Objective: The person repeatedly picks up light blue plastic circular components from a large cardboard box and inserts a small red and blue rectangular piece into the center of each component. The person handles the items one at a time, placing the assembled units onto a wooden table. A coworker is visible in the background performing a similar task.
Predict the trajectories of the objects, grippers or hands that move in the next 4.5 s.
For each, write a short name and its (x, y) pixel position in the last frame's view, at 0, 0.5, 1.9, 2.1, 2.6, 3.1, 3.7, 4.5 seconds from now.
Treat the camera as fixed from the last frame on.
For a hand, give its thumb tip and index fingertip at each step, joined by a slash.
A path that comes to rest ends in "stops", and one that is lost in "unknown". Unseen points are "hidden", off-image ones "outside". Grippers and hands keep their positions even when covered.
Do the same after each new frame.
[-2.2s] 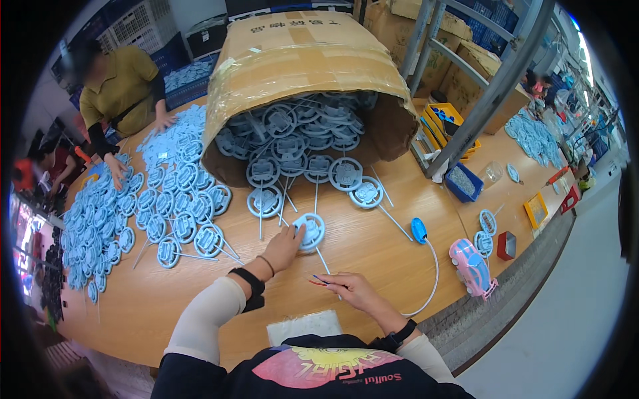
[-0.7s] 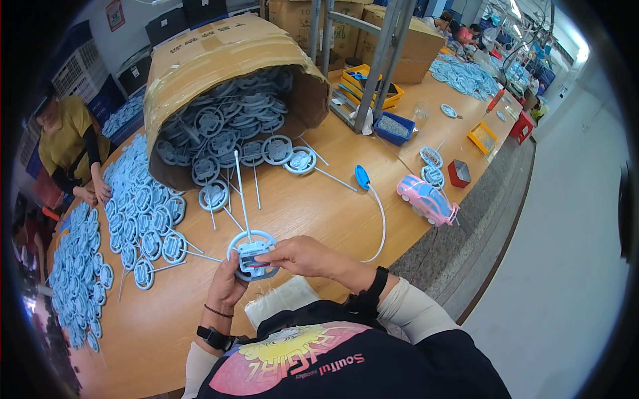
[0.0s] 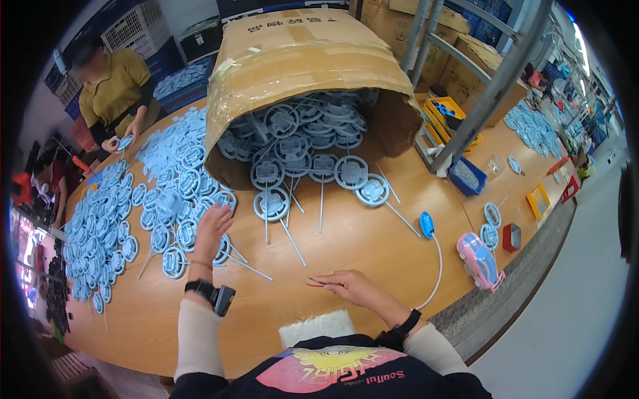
light blue toy steering wheel with antenna: (267, 174) (274, 194) (315, 290) (315, 290) (312, 295) (306, 303) (207, 248) hidden
light blue toy steering wheel with antenna: (271, 203) (276, 222) (277, 229) (277, 229) (277, 229) (277, 229) (277, 229) (296, 262)
red and blue wire probe: (316, 282) (322, 281) (325, 296) (324, 297) (316, 301) (308, 307) (312, 290) (310, 279)
left hand: (215, 213)/(219, 202) (283, 200)/(269, 170) (296, 290)/(300, 277) (295, 288)/(300, 277) (290, 292)/(299, 285) (284, 291)/(303, 286) (187, 252)/(199, 241) (278, 259)/(284, 256)
right hand: (326, 288)/(314, 277) (333, 289)/(321, 276) (339, 304)/(326, 294) (338, 303)/(326, 294) (330, 306)/(317, 299) (324, 311)/(309, 308) (322, 296)/(308, 287) (324, 286)/(312, 276)

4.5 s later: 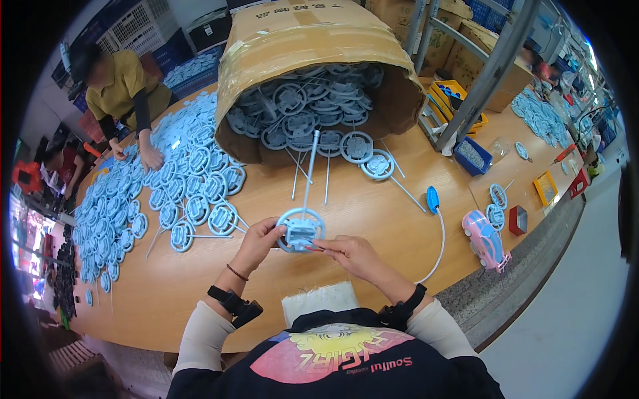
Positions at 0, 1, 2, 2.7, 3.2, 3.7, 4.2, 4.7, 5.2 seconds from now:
light blue toy steering wheel with antenna: (301, 230) (306, 254) hidden hidden hidden hidden hidden hidden hidden
light blue toy steering wheel with antenna: (356, 147) (356, 147) (356, 147) (313, 186) (294, 208) (303, 239) (303, 243) (299, 268) (200, 184)
light blue toy steering wheel with antenna: (377, 165) (377, 165) (377, 165) (328, 215) (292, 260) stops
red and blue wire probe: (313, 245) (314, 261) (349, 257) (391, 233) (364, 246) (312, 248) (308, 252) (311, 277) (324, 258)
left hand: (283, 227)/(289, 225) (287, 244)/(302, 246) (319, 162)/(312, 161) (322, 229)/(333, 213) (309, 210)/(295, 203) (285, 242)/(289, 236) (282, 246)/(290, 240) (279, 269)/(294, 260) (249, 247)/(242, 252)
right hand: (326, 254)/(315, 242) (331, 267)/(316, 257) (357, 265)/(346, 252) (402, 240)/(392, 227) (376, 251)/(364, 239) (327, 255)/(314, 246) (322, 258)/(305, 250) (326, 278)/(312, 275) (337, 261)/(324, 253)

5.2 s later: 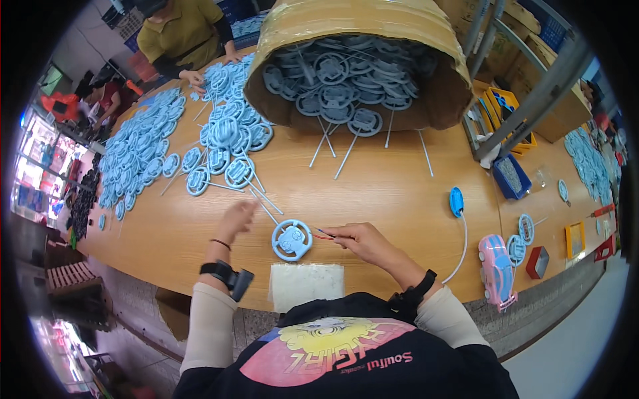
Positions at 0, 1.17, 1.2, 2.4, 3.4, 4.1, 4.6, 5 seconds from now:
light blue toy steering wheel with antenna: (292, 239) (317, 232) (317, 233) (307, 238) hidden hidden hidden hidden
red and blue wire probe: (323, 234) (328, 243) (328, 244) (296, 245) hidden hidden (346, 284) (346, 284)
bunch of light blue toy steering wheels: hidden hidden hidden hidden hidden hidden (349, 176) (348, 221)
left hand: (258, 203)/(252, 207) (292, 236)/(295, 224) (294, 235)/(296, 223) (290, 232)/(305, 228) (279, 109)/(272, 103) (310, 103)/(305, 92) (336, 134)/(330, 121) (329, 160)/(336, 151)
right hand: (336, 241)/(325, 229) (343, 251)/(327, 241) (345, 250)/(329, 241) (330, 249)/(317, 242) (444, 105)/(449, 104) (417, 110)/(419, 109) (381, 134)/(380, 129) (377, 144)/(376, 146)

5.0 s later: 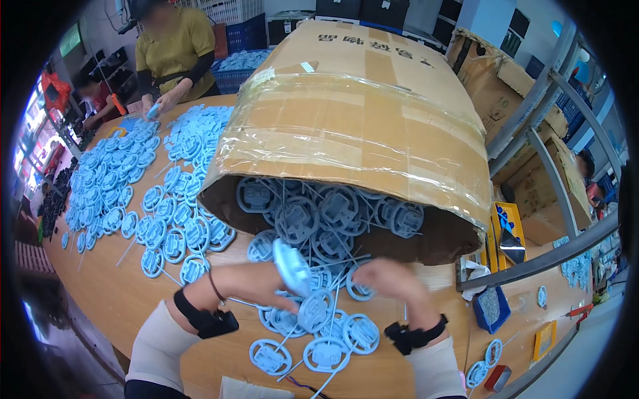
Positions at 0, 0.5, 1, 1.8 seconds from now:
bunch of light blue toy steering wheels: (312, 314) (310, 349) stops
bunch of light blue toy steering wheels: (324, 214) (316, 267) (321, 228) (300, 304)
left hand: (292, 314)/(304, 295) (286, 190)/(283, 171) (300, 239)/(288, 211) (231, 338)/(230, 320)
right hand: (355, 279)/(354, 276) (419, 229)/(427, 220) (347, 234)/(363, 210) outside/(363, 395)

